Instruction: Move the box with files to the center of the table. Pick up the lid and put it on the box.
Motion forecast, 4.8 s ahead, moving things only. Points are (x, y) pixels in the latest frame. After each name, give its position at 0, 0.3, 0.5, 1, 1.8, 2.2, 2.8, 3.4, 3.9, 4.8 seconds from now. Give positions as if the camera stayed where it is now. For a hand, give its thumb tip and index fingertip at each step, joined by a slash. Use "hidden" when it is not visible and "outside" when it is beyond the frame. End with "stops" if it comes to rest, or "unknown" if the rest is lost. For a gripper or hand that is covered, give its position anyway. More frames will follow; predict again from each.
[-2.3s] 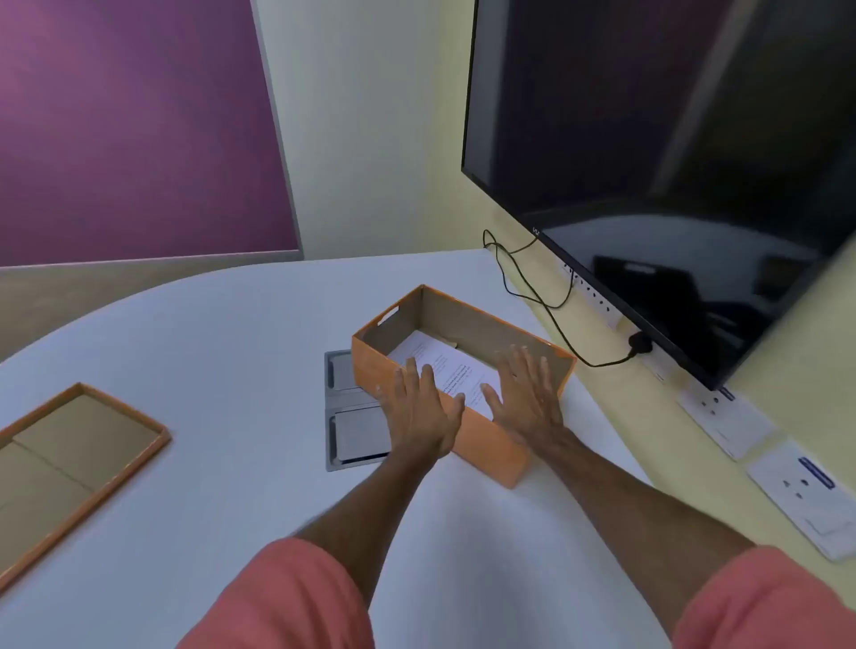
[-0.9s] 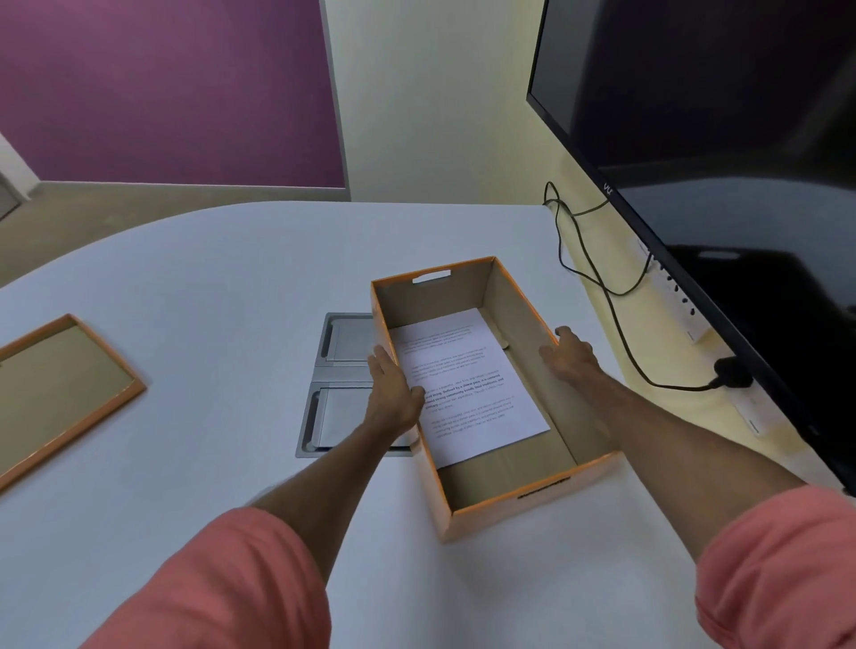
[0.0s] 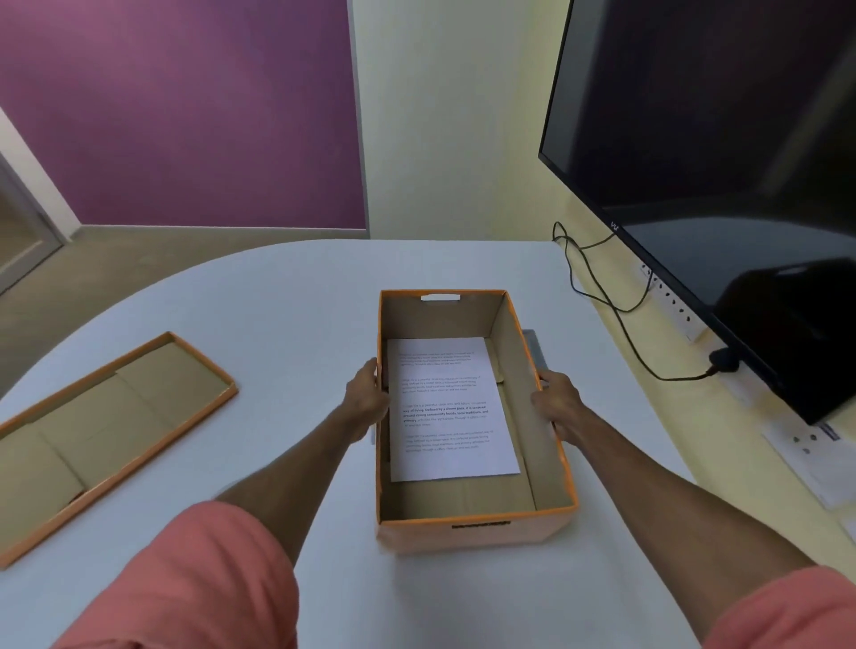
orange cardboard box with papers: (463, 415) (419, 470) (411, 501) (414, 528) (433, 471) stops
orange box lid: (96, 435) (96, 435) (96, 435) (96, 435) (96, 435) (96, 435) (96, 435) (148, 439) (165, 445) (188, 454)
left hand: (392, 395)/(386, 361) (314, 463)/(313, 415) (293, 503)/(296, 450) (298, 535)/(295, 490) (278, 496)/(262, 461) (190, 469)/(175, 425) (27, 460)/(16, 426) (50, 468)/(45, 434) (86, 484)/(81, 453) (59, 422)/(67, 414)
right hand: (544, 397)/(533, 383) (501, 469)/(487, 449) (488, 509)/(482, 477) (484, 545)/(484, 507) (411, 478)/(447, 449) (284, 457)/(331, 405) (77, 444)/(138, 399) (63, 467)/(114, 432) (106, 470)/(138, 432) (185, 439)/(208, 430)

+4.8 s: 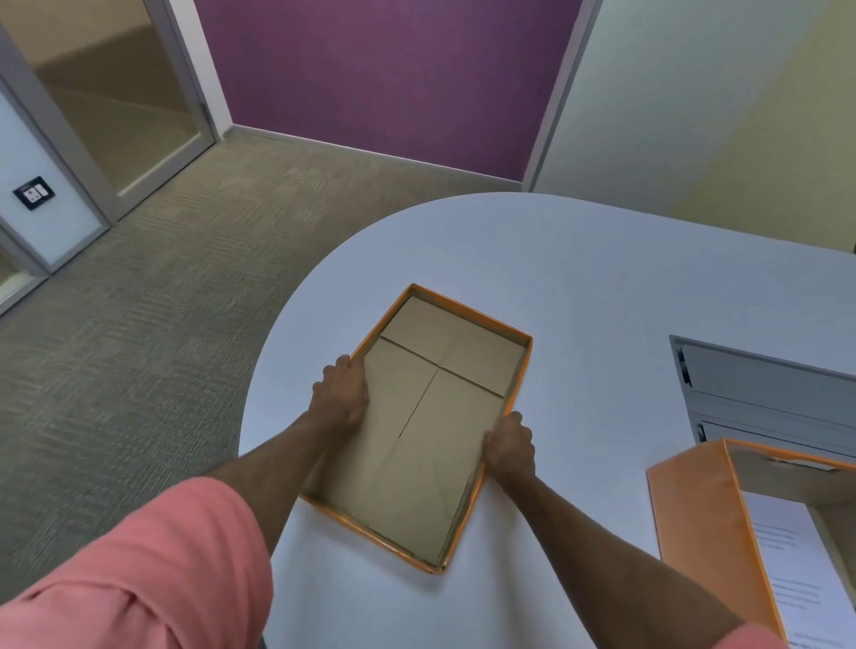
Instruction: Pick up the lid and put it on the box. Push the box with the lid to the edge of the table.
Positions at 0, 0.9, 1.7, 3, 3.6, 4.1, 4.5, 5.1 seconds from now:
orange box lid: (420, 422) (598, 391) outside outside outside outside outside outside
left hand: (362, 378)/(359, 366) (502, 356)/(491, 329) outside outside/(793, 405) outside (781, 520)/(725, 473) (803, 545)/(755, 513) (811, 609)/(762, 560)
right hand: (492, 433)/(509, 425) (747, 388)/(735, 378) outside outside outside outside outside outside

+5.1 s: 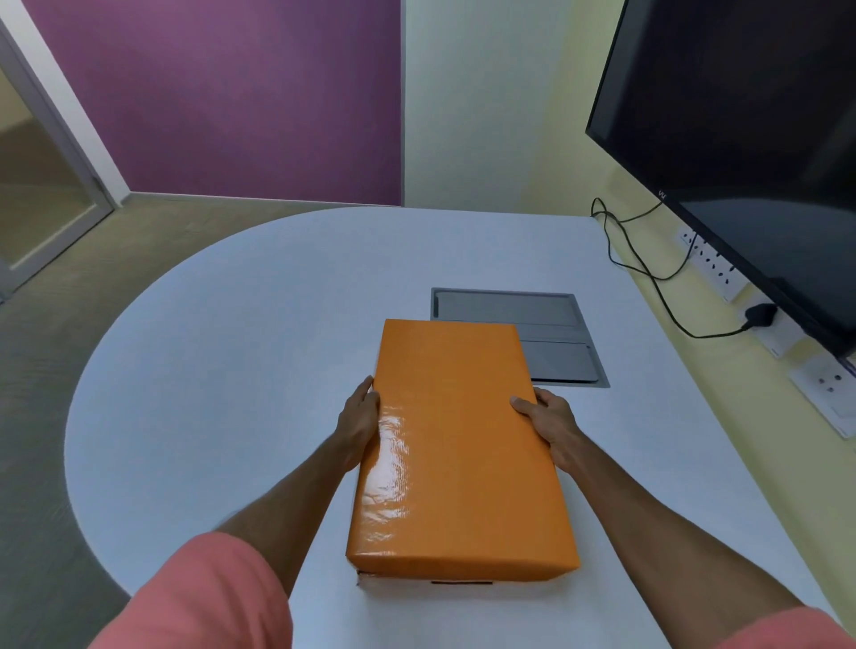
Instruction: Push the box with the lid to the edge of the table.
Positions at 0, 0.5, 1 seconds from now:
left hand: (375, 388)/(377, 379) (384, 422)/(372, 409) (376, 477)/(359, 497)
right hand: (512, 399)/(517, 393) (516, 426)/(537, 424) (521, 492)/(550, 507)

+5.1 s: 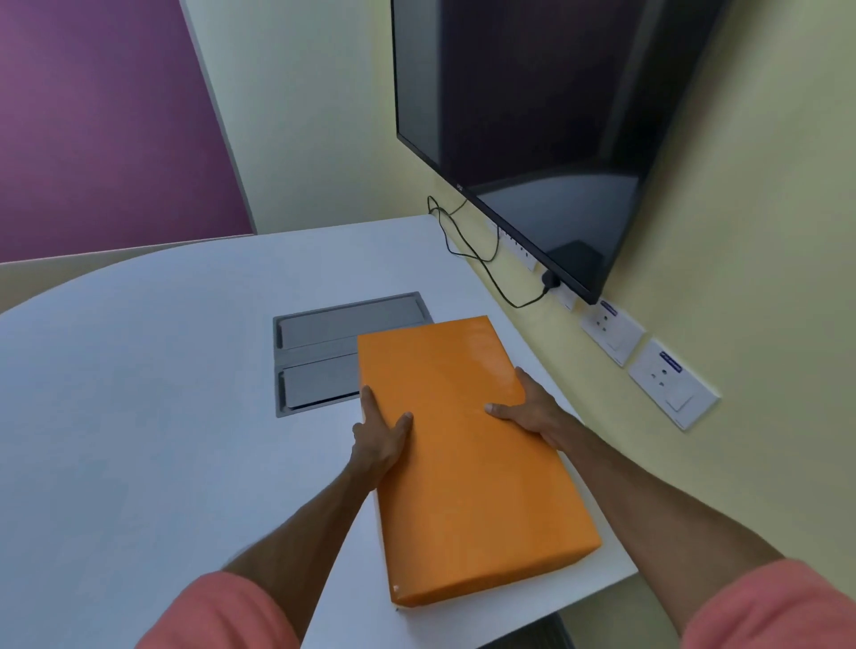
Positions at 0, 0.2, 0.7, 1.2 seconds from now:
orange cardboard box with papers: (461, 595) (510, 589) (522, 563) (529, 546)
orange box lid: (465, 455) (508, 450) (560, 449) (569, 440)
left hand: (413, 409)/(365, 387) (458, 408)/(407, 387) (512, 413)/(460, 392) (525, 409)/(473, 388)
right hand: (484, 402)/(519, 366) (525, 399)/(555, 364) (575, 402)/(594, 366) (585, 397)/(603, 363)

